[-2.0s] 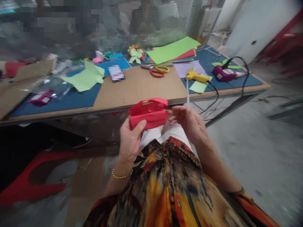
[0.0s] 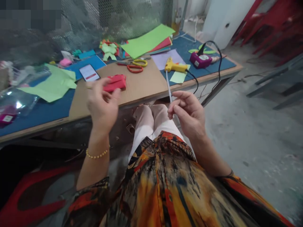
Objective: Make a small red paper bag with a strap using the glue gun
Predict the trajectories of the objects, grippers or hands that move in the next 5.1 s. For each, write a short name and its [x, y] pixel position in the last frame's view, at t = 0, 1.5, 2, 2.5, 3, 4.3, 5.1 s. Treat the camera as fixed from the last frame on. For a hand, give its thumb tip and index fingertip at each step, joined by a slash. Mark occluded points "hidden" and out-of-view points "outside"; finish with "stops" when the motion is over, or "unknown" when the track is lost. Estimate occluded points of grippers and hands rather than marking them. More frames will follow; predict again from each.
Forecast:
left hand: [178, 75]/[178, 75] [203, 111]/[204, 117] [174, 129]/[176, 131] [206, 123]/[203, 116] [207, 115]/[209, 117] [207, 114]/[210, 115] [206, 112]/[208, 115]
right hand: [230, 97]/[232, 88] [223, 107]/[220, 94] [220, 109]/[220, 98] [213, 118]/[212, 103] [215, 120]/[211, 104] [214, 118]/[210, 108] [211, 118]/[208, 106]

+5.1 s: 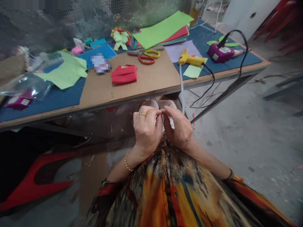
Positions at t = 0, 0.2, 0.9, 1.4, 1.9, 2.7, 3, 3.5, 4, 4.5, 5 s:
small red paper bag with strap: [124, 74] [124, 74] [124, 74] [124, 74] [124, 74] [124, 74] [124, 74] [124, 74] [124, 74] [69, 84] hidden
left hand: [216, 107]/[218, 111] [215, 107]/[218, 110] [215, 105]/[217, 108] [212, 105]/[215, 108] [210, 107]/[214, 109] [210, 110]/[213, 112] [209, 108]/[212, 111] [176, 117]/[177, 122] [169, 74]/[164, 72] [172, 75]/[168, 67] [181, 88]/[166, 74]
right hand: [221, 114]/[221, 101] [222, 114]/[219, 101] [222, 113]/[217, 100] [221, 113]/[216, 100] [221, 113]/[216, 99] [223, 108]/[224, 97] [223, 108]/[224, 98] [219, 114]/[216, 114] [197, 66]/[201, 70] [190, 71]/[192, 70] [209, 81]/[202, 70]

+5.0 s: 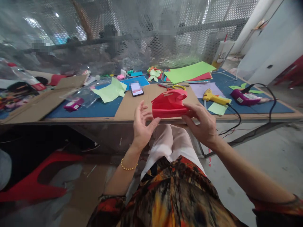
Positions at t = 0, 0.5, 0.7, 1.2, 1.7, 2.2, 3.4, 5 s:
small red paper bag with strap: [169, 105] [185, 125] [183, 129] [186, 137] [193, 137] [194, 135] [185, 110] [177, 114]
left hand: [216, 113]/[204, 98] [227, 127]/[221, 118] [227, 127]/[221, 121] [231, 131]/[231, 123] [235, 136]/[237, 123] [233, 136]/[234, 125] [207, 120]/[213, 122] [205, 125]/[212, 119]
right hand: [240, 111]/[237, 101] [246, 130]/[246, 119] [250, 130]/[252, 117] [230, 133]/[234, 128] [232, 139]/[231, 136] [232, 137]/[234, 131] [254, 130]/[246, 128] [232, 131]/[231, 134]

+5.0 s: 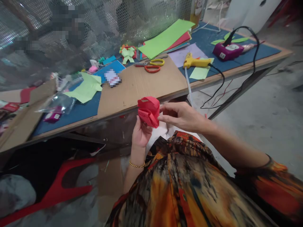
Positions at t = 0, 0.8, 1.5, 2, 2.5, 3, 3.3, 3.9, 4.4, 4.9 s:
small red paper bag with strap: [149, 112] [144, 113] [119, 84] [143, 95] [154, 105] [155, 107] [161, 115] [162, 120] stops
left hand: [193, 112]/[197, 105] [191, 110]/[196, 107] [183, 85]/[179, 90] [197, 103]/[195, 88] [209, 100]/[207, 93] [208, 99]/[206, 97] [210, 108]/[213, 106] [210, 110]/[213, 94] [209, 109]/[211, 96] [185, 106]/[192, 87]
right hand: [209, 111]/[214, 114] [278, 119]/[279, 118] [212, 90]/[211, 84] [221, 91]/[220, 90] [222, 101]/[218, 101] [221, 100]/[220, 90] [217, 102]/[214, 96] [217, 100]/[214, 97] [216, 99]/[215, 95] [222, 100]/[220, 91]

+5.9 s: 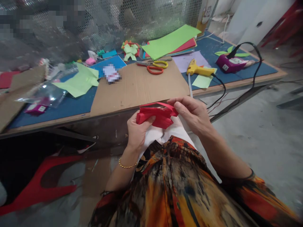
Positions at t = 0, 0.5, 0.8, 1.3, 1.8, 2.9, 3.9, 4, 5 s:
small red paper bag with strap: [156, 115] [154, 118] [145, 114] [146, 118] [151, 124] [151, 117] [150, 122] [150, 120] [152, 120]
left hand: [214, 111]/[207, 105] [212, 113]/[210, 107] [201, 107]/[195, 106] [199, 110]/[196, 111] [204, 113]/[202, 113] [209, 114]/[201, 111] [209, 112]/[202, 114] [209, 112]/[202, 114] [209, 114]/[201, 110]
right hand: [230, 97]/[223, 100] [220, 116]/[218, 118] [224, 112]/[215, 108] [228, 106]/[221, 100] [226, 106]/[224, 106] [220, 108]/[225, 108] [221, 108]/[225, 108] [220, 109]/[225, 110] [232, 105]/[227, 106]

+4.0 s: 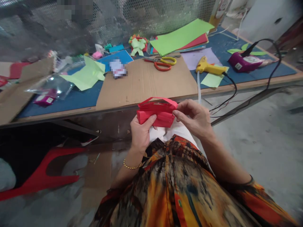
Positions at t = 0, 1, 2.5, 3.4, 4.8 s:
small red paper bag with strap: [157, 113] [159, 113] [158, 106] [160, 106] [155, 108]
left hand: [215, 109]/[208, 111] [216, 111]/[207, 106] [228, 112]/[220, 113] [228, 111]/[218, 116] [219, 113]/[212, 112]
right hand: [227, 106]/[232, 108] [240, 103]/[234, 104] [226, 110]/[228, 116] [226, 111]/[225, 115] [229, 107]/[227, 108]

